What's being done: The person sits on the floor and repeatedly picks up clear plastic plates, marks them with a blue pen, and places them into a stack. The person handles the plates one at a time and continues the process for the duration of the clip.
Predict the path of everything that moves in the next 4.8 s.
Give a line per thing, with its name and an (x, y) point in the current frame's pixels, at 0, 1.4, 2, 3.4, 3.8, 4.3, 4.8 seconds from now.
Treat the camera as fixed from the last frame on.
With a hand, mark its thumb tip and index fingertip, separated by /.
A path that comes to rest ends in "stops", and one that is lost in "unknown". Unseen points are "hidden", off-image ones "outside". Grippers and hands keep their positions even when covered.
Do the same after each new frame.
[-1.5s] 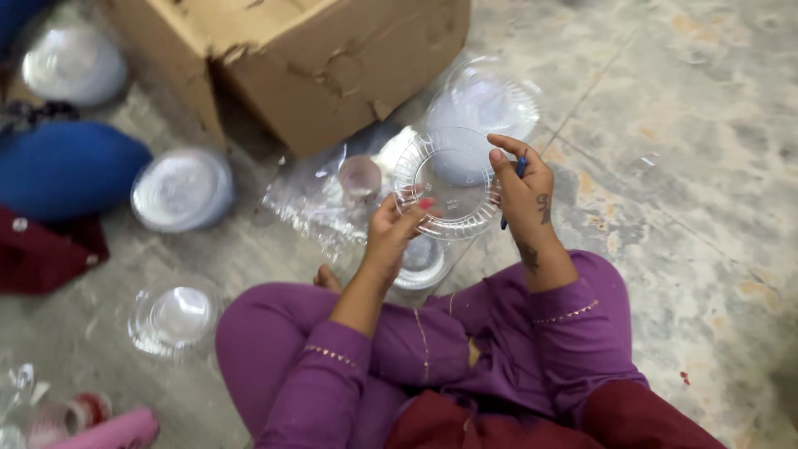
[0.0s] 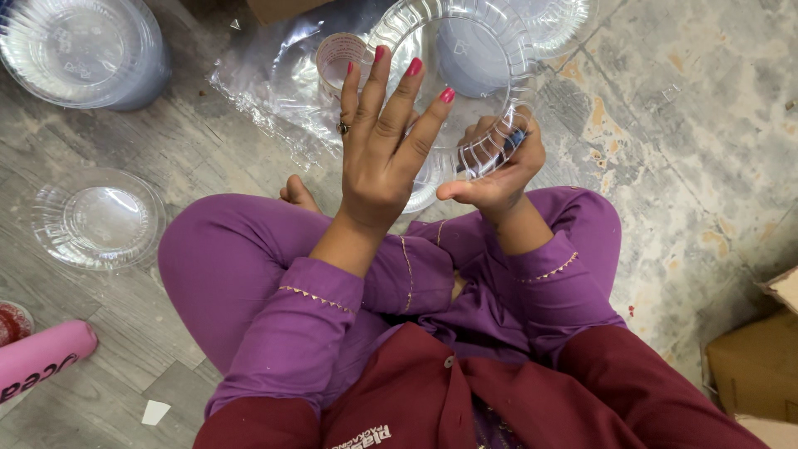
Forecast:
clear plastic plate: (446, 85) (408, 83) (388, 121) (449, 120) (454, 81) (477, 109) (465, 126)
blue pen-like cutter: (512, 140) (443, 154) (415, 161) (522, 92) (531, 77) (550, 115) (548, 116)
left hand: (431, 117)/(451, 91) (409, 137)/(400, 84) (388, 143)/(389, 108) (416, 84)/(419, 50) (419, 85)/(415, 41) (449, 126)/(489, 113) (477, 164)/(500, 146)
right hand: (446, 193)/(493, 133) (413, 162)/(431, 131) (399, 158)/(410, 152) (489, 82)/(496, 112) (515, 59)/(512, 79) (549, 171)/(527, 100) (532, 209)/(515, 115)

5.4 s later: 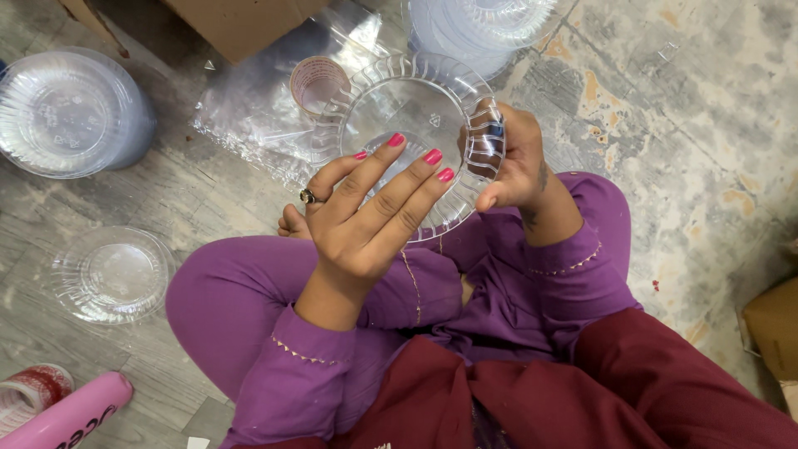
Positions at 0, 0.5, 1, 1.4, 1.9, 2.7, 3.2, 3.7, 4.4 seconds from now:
clear plastic plate: (405, 145) (401, 141) (393, 136) (401, 130) (422, 124) (431, 136) (380, 108) (369, 89) outside
blue pen-like cutter: (494, 132) (490, 131) (487, 135) (484, 134) (476, 132) (479, 150) (472, 169) (475, 123) (506, 94)
left hand: (426, 186)/(444, 169) (423, 183)/(441, 166) (419, 179)/(433, 156) (414, 167)/(427, 140) (400, 165)/(423, 140) (394, 169)/(429, 141) (348, 126)/(339, 92) (340, 122)/(332, 90) (385, 132)/(378, 105)
right hand: (486, 208)/(477, 146) (478, 201)/(468, 135) (470, 191)/(470, 139) (467, 172)/(476, 133) (468, 164)/(450, 134) (499, 84)/(467, 107) (448, 85)/(446, 112) (456, 102)/(451, 104) (539, 25)/(525, 36)

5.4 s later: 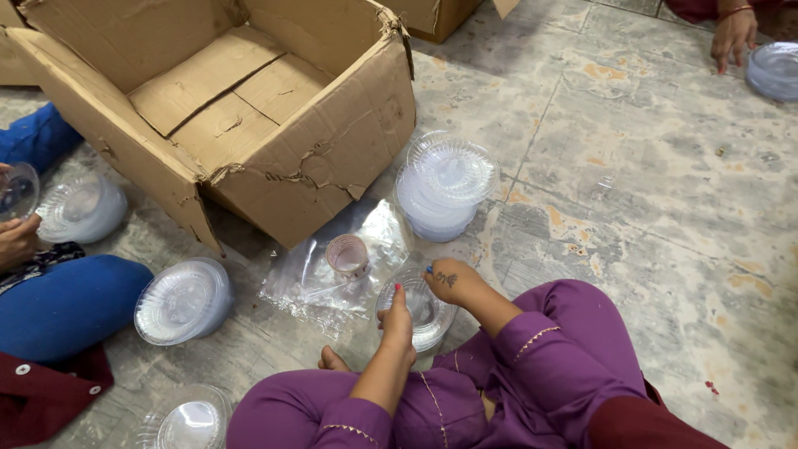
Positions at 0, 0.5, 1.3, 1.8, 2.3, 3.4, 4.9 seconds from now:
clear plastic plate: (416, 303) (407, 269) (388, 237) (387, 237) (401, 276) (384, 264) (381, 265)
blue pen-like cutter: (430, 268) (447, 235) (440, 244) (458, 209) (445, 218) (452, 242) (461, 261)
left hand: (399, 280)/(385, 310) (375, 269)/(360, 256) (390, 270)/(345, 254) (368, 264)/(355, 248) (374, 264)/(370, 257) (398, 290)/(394, 298) (410, 307)/(398, 324)
right hand: (420, 275)/(435, 280) (426, 233)/(430, 242) (419, 243)/(419, 238) (457, 211)/(446, 213) (443, 218)/(437, 225) (453, 244)/(447, 238) (448, 325)/(450, 249)

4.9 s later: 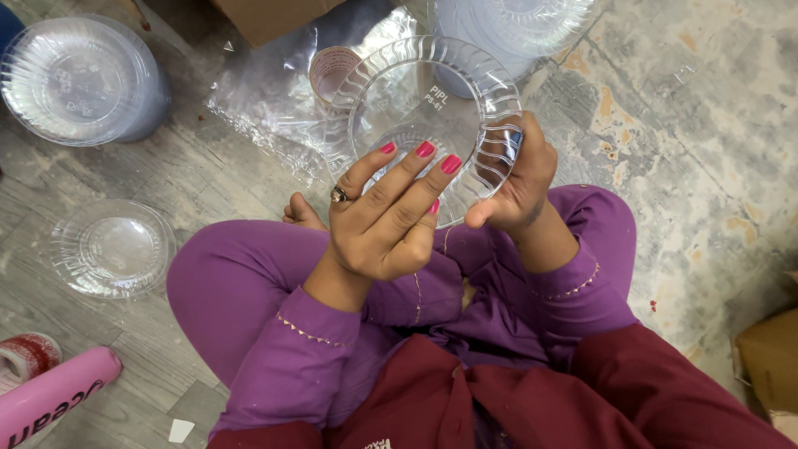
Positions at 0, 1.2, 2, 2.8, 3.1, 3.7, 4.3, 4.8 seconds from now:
clear plastic plate: (421, 131) (416, 140) (405, 140) (409, 160) (404, 165) (394, 175) (393, 180) (420, 192)
blue pen-like cutter: (511, 145) (491, 146) hidden hidden hidden (450, 144) (451, 149) (505, 124)
left hand: (440, 200)/(417, 218) (420, 188)/(408, 201) (381, 150)/(374, 142) (349, 149)/(360, 121) (348, 151)/(360, 122) (348, 140)/(354, 117) (347, 145)/(353, 120) (380, 129)/(385, 91)
right hand: (469, 224)/(496, 119) (453, 204)/(483, 125) (437, 102)/(413, 130) (449, 137)/(443, 176) (447, 132)/(433, 171) (431, 211)/(445, 168) (437, 210)/(454, 172) (506, 188)/(493, 142)

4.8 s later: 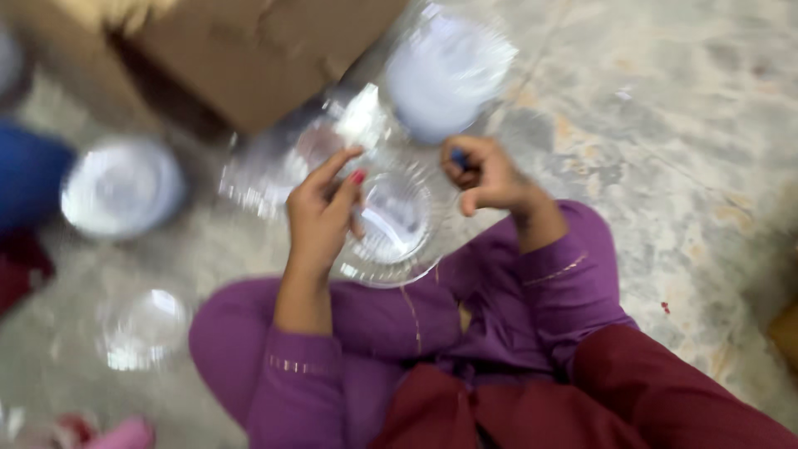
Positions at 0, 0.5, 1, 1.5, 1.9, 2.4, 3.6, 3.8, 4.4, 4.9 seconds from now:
clear plastic plate: (393, 222) (395, 220) (366, 183) (456, 65) (465, 54) stops
clear plastic plate: (389, 224) (389, 224) (389, 224) (389, 224) (389, 224) (393, 220) (384, 183) (384, 176) (390, 158) (418, 255)
blue pen-like cutter: (459, 158) (451, 176) (438, 176) (499, 141) (487, 141) hidden (430, 155) (440, 145) (460, 162) (448, 174)
left hand: (358, 180)/(358, 151) (373, 176)/(374, 150) (326, 166)/(315, 140) (356, 175)/(357, 166) (356, 181)/(358, 172) (378, 229)/(343, 225) (351, 180)/(336, 154) (347, 172)/(335, 141) (346, 158)/(345, 143) (410, 205)/(413, 190)
right hand: (467, 209)/(456, 175) (479, 253)/(460, 189) (422, 197)/(436, 193) (503, 90)/(500, 106) (480, 95)/(477, 111) (411, 180)/(420, 188) (416, 157)/(422, 160) (419, 142)/(420, 145) (447, 121)/(430, 130) (454, 154)/(446, 186)

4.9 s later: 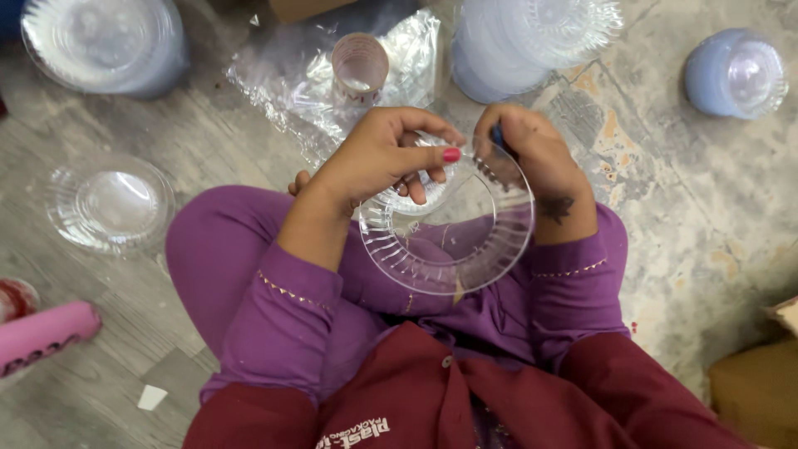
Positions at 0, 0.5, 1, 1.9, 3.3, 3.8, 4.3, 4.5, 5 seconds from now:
clear plastic plate: (446, 215) (440, 225) (431, 218) (398, 213) (383, 225) (371, 219) (383, 228) (380, 215) (387, 230)
blue pen-like cutter: (497, 136) (492, 160) (488, 154) (464, 162) (464, 184) (450, 182) (496, 149) (483, 158) (471, 198)
left hand: (451, 157)/(456, 141) (457, 163)/(457, 156) (440, 146)/(435, 146) (417, 142)/(417, 143) (420, 146)/(429, 132) (406, 144)/(423, 136) (419, 145)/(423, 146) (414, 156)/(426, 150) (416, 164)/(431, 158)
right hand: (514, 115)/(489, 149) (557, 227)/(479, 146) (535, 227)/(478, 177) (476, 220)/(475, 178) (461, 292)/(448, 177) (446, 291)/(427, 168) (517, 130)/(487, 161) (500, 150)/(476, 173) (487, 302)/(458, 213)

